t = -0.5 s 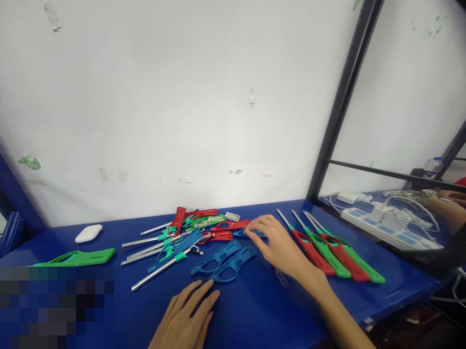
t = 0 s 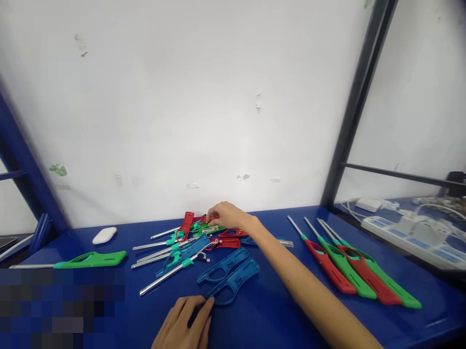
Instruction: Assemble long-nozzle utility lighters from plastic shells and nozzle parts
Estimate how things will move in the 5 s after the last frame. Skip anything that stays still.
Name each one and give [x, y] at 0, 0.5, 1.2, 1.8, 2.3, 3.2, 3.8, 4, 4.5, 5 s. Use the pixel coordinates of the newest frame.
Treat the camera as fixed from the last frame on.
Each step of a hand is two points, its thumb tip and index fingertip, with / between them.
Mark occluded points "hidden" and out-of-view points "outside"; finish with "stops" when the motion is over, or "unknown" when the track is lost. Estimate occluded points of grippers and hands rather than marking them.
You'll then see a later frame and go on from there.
blue shell half: [239, 283] [234, 294] [235, 305] stops
metal nozzle with teal collar and wires: [175, 270] [174, 272] [172, 263] [174, 292] [185, 310] [180, 313] [183, 312] [183, 312] [184, 316] [182, 323]
right hand: [208, 227]/[207, 219] [197, 258]/[193, 249] [186, 258]/[186, 247] [194, 292]/[187, 265] [214, 284]/[214, 288] [219, 290]/[219, 296] [219, 291]/[218, 295] [220, 293]/[220, 299] [220, 294]/[219, 299] [221, 298]/[220, 305]

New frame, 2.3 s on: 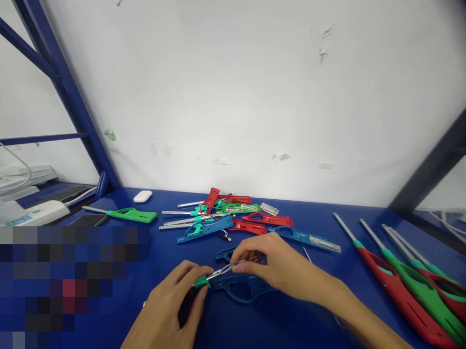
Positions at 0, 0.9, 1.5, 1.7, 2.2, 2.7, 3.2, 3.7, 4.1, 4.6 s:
metal nozzle with teal collar and wires: [199, 283] [195, 283] [197, 283] [197, 284] [198, 288] [196, 293] stops
left hand: [206, 283]/[216, 267] [203, 285]/[218, 275] [203, 284]/[218, 273] [205, 287]/[219, 276] [206, 290]/[223, 279] [208, 297]/[229, 284] [209, 296]/[227, 293] stops
right hand: [231, 267]/[231, 271] [236, 274]/[235, 279] [236, 275]/[235, 278] [237, 278]/[237, 283] [237, 279]/[236, 283] [238, 284]/[236, 290] [248, 287]/[252, 284] [252, 293]/[262, 290] [254, 269]/[263, 293] [259, 285]/[256, 289]

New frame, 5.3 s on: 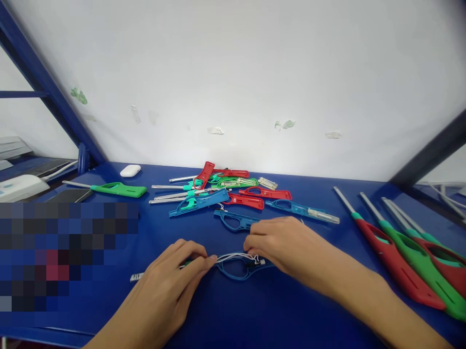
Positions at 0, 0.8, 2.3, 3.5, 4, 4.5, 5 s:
blue shell half: [200, 203] [200, 203] [200, 203] [207, 207] [217, 211] [215, 224] [215, 224]
metal nozzle with teal collar and wires: [187, 264] [187, 264] [197, 266] [191, 268] stops
teal plastic trigger: [190, 204] [190, 204] [190, 204] [190, 208] [193, 209] [192, 210] [209, 227]
left hand: [203, 269]/[219, 265] [211, 273]/[220, 262] [203, 258]/[213, 240] [191, 210]/[185, 202] [195, 208]/[191, 200] [192, 210]/[188, 201] [204, 227]/[206, 217]
right hand: [259, 250]/[255, 261] [255, 254]/[257, 256] [252, 251]/[258, 260] [252, 257]/[258, 262] [252, 259]/[258, 264] [252, 258]/[258, 265] [252, 253]/[259, 259]

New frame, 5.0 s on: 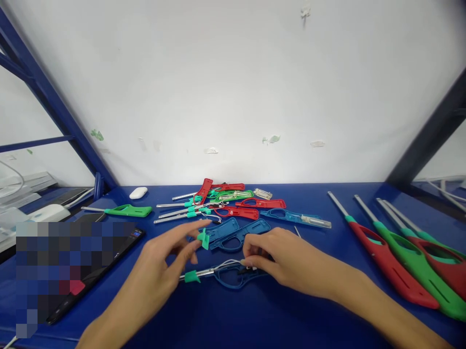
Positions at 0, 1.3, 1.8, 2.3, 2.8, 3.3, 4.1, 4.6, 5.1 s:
blue shell half: [243, 276] [246, 274] [245, 273] [244, 273] [242, 274] [244, 276] [243, 269] stops
metal nozzle with teal collar and wires: [191, 277] [191, 277] [191, 277] [191, 277] [191, 277] [191, 277] [191, 277] [164, 276] [167, 271]
teal plastic trigger: [204, 238] [229, 266] [230, 268] [227, 270] [229, 269] [232, 273] [233, 268] [232, 261] [233, 259]
left hand: [200, 239]/[203, 230] [225, 265]/[231, 259] [224, 267]/[232, 266] [222, 269]/[222, 272] [223, 269]/[227, 267] [216, 276]/[232, 270] [210, 270]/[230, 262] [216, 258]/[229, 255] [212, 258]/[229, 254]
right hand: [245, 261]/[252, 266] [238, 257]/[245, 266] [238, 256]/[243, 264] [237, 256]/[243, 264] [235, 256]/[242, 263] [236, 260]/[243, 268] [237, 259]/[245, 268] [237, 266]/[246, 264] [240, 261]/[244, 259]

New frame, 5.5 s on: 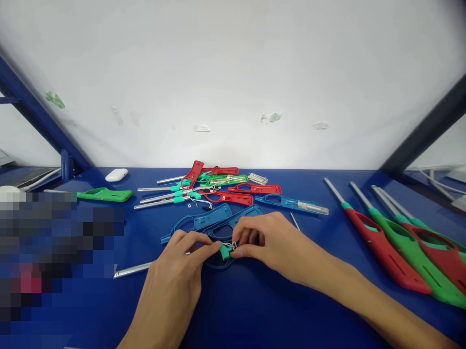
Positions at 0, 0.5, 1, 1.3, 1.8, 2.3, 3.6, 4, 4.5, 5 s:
blue shell half: [234, 258] [236, 257] [235, 258] [235, 259] [234, 260] [242, 249] [238, 263] [237, 264] [240, 259] [240, 259]
metal nozzle with teal collar and wires: [144, 267] [152, 266] [166, 263] [167, 263] [160, 269] [135, 285] [136, 280] [138, 278] [169, 271] [169, 271]
teal plastic trigger: [225, 251] [225, 252] [225, 253] [226, 254] [227, 256] [228, 258] [225, 258] stops
left hand: [199, 250]/[224, 247] [202, 255]/[223, 246] [215, 265]/[226, 251] [213, 267]/[228, 255] [196, 270]/[227, 256] [214, 254]/[225, 262] [213, 261]/[220, 254] [211, 258]/[218, 255] [203, 237]/[217, 215] [276, 123]/[264, 111]
right hand: [232, 253]/[235, 250] [233, 246]/[233, 250] [234, 250]/[239, 254] [235, 250]/[241, 254] [236, 258]/[238, 243] [241, 265]/[241, 244] [233, 251]/[232, 253] [237, 250]/[235, 254] [247, 207]/[245, 215] [264, 193]/[265, 184]

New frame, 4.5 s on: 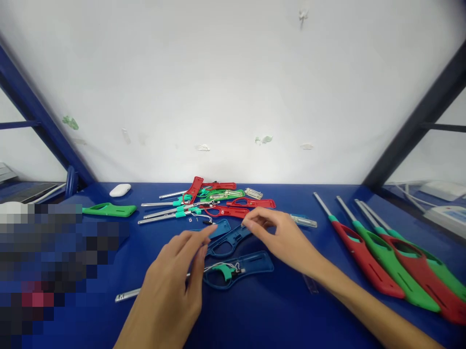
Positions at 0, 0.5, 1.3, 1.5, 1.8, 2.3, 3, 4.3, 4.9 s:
clear fuel tank: [253, 194] [253, 194] [249, 192] [252, 187] [258, 189] [250, 193] hidden [237, 212] [236, 218]
small white plastic ring: [190, 219] hidden hidden hidden hidden hidden hidden hidden [219, 210]
left hand: [207, 250]/[218, 229] [266, 152]/[257, 141] [215, 214]/[212, 201] [213, 213]/[210, 200] [211, 215]/[210, 202] [203, 219]/[204, 208] unknown
right hand: [244, 222]/[243, 229] [260, 209]/[260, 199] [249, 195]/[250, 187] [253, 194]/[253, 186] [257, 195]/[256, 189] [246, 204]/[245, 194] unknown

